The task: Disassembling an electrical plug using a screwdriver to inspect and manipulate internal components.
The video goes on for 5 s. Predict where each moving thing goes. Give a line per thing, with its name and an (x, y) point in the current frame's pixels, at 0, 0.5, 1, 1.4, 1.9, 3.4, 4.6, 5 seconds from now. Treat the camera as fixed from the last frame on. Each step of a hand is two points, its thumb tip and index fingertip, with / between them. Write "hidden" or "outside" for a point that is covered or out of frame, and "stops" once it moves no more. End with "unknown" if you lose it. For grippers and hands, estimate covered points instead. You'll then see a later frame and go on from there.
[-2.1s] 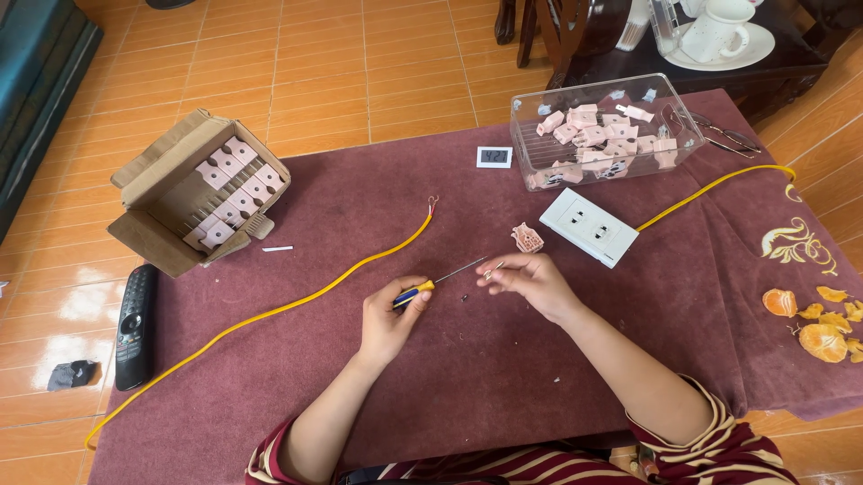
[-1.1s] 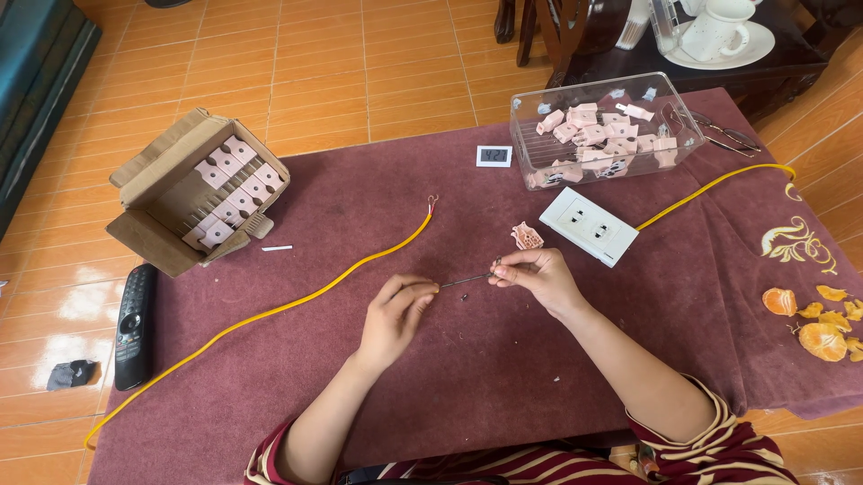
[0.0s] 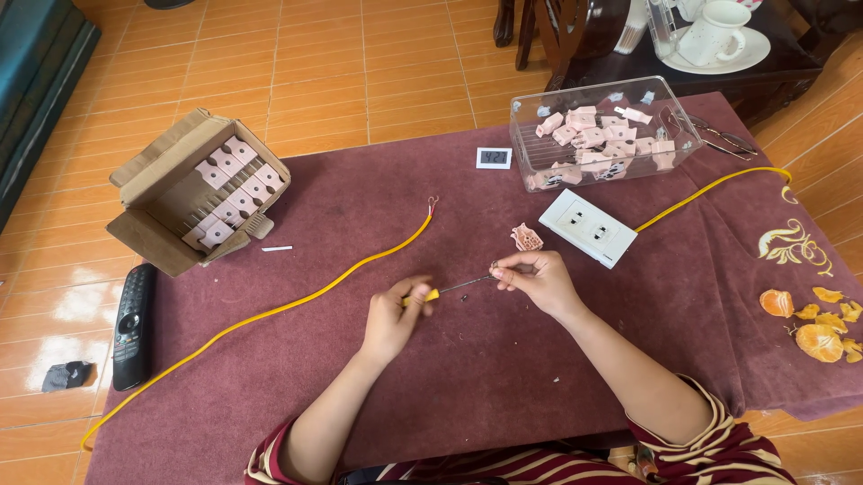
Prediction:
yellow and blue screwdriver: (433, 294) (432, 286) (424, 278) stops
yellow cable with stripped end: (266, 314) (266, 314) (266, 314) (277, 326) (294, 347) stops
metal plug pin: (494, 272) (496, 265) (499, 256) (495, 260) (489, 283) stops
left hand: (424, 287)/(434, 284) (423, 282)/(430, 286) (417, 276)/(404, 262) (421, 280)/(410, 269) (447, 297)/(466, 278) (461, 314)/(480, 296) stops
right hand: (496, 272)/(495, 263) (499, 265)/(497, 256) (502, 258)/(501, 252) (501, 261)/(499, 258) (490, 287)/(485, 288) (496, 284)/(492, 279) stops

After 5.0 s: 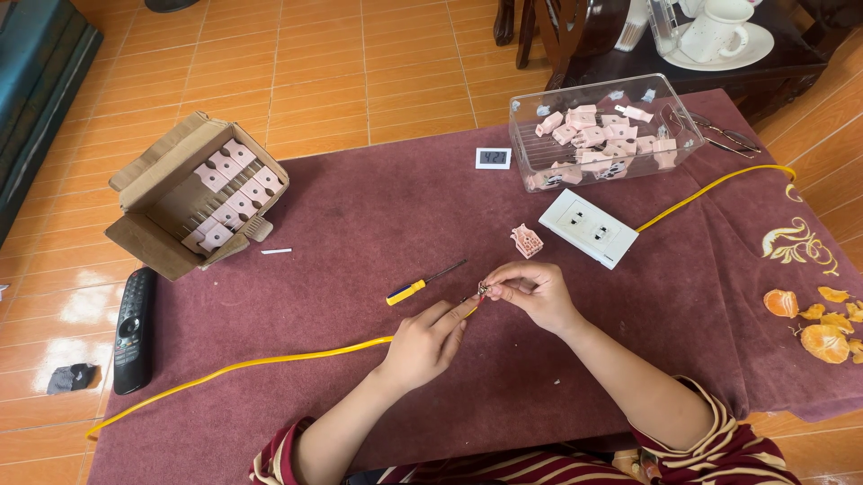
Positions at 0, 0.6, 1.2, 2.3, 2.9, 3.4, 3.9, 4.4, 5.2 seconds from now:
metal plug pin: (484, 287) (483, 287) (485, 289) (496, 269) stops
left hand: (458, 320)/(477, 300) (457, 321)/(476, 299) (458, 323)/(481, 303) (411, 287)/(416, 272) (418, 298)/(425, 296) (406, 284)/(420, 299) (418, 301)/(431, 298) (421, 302)/(432, 294) (423, 304)/(435, 306)
right hand: (494, 288)/(492, 282) (494, 288)/(492, 282) (493, 287)/(491, 281) (500, 268)/(498, 263) stops

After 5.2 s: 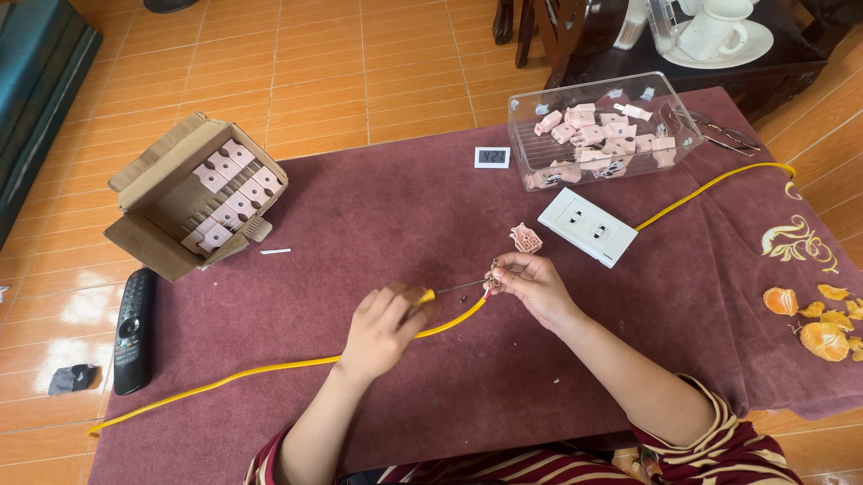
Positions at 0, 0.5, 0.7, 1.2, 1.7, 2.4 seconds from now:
yellow and blue screwdriver: (429, 295) (441, 339) (438, 335) (453, 338) (448, 334) (448, 345)
metal plug pin: (492, 273) (491, 272) (494, 277) (484, 274) (473, 253) (486, 258)
metal plug pin: hidden hidden hidden (499, 280) (491, 284) (501, 258)
left hand: (422, 304)/(434, 306) (454, 320)/(450, 318) (452, 320)/(446, 316) (452, 323)/(446, 320) (444, 311)/(443, 307) (457, 319)/(463, 311)
right hand: (496, 272)/(493, 268) (496, 269)/(493, 264) (499, 264)/(498, 257) (504, 268)/(496, 261) (500, 291)/(495, 288) (510, 257)/(503, 251)

